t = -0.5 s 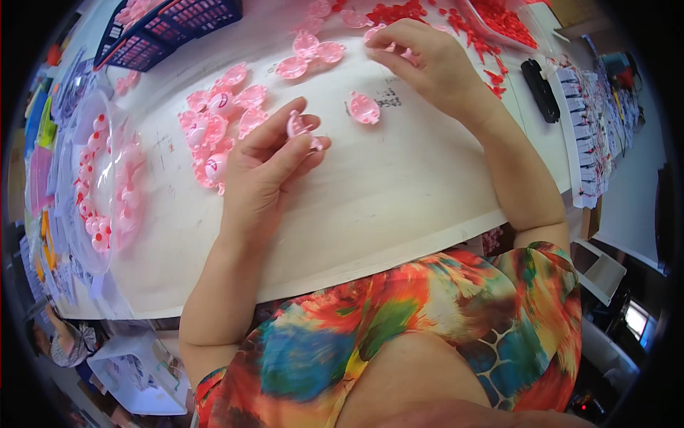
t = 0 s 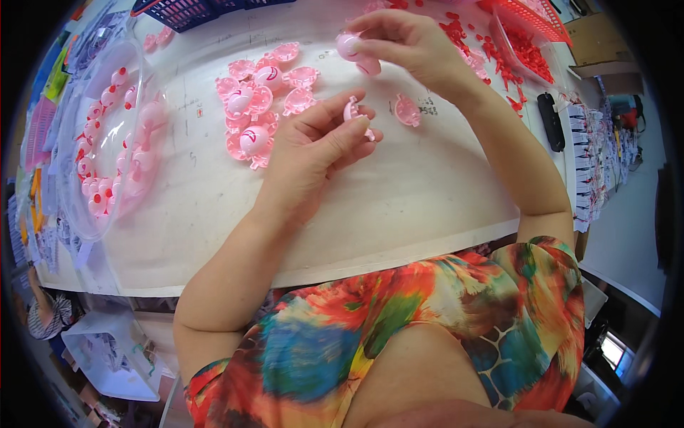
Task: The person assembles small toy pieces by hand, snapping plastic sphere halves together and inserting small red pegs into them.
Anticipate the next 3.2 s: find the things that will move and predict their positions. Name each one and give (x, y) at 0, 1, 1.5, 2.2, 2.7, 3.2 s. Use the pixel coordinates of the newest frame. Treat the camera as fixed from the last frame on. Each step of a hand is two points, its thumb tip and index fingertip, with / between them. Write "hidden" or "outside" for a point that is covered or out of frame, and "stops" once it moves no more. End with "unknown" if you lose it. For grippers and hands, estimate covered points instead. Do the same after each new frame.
pink plastic sphere half: (356, 116) (356, 113) (362, 126) (306, 74) (362, 111) (365, 123)
pink sphere half with printed face: (351, 45) (382, 116) (380, 125) (323, 77) (381, 112) (390, 122)
left hand: (363, 122)/(362, 98) (369, 129)/(360, 90) (376, 147)/(368, 100) (325, 92)/(312, 55) (376, 135)/(371, 90) (370, 139)/(365, 97)
right hand: (363, 47)/(352, 32) (403, 120)/(384, 99) (401, 128)/(385, 112) (436, 66)/(416, 54) (397, 114)/(380, 111) (410, 117)/(392, 112)

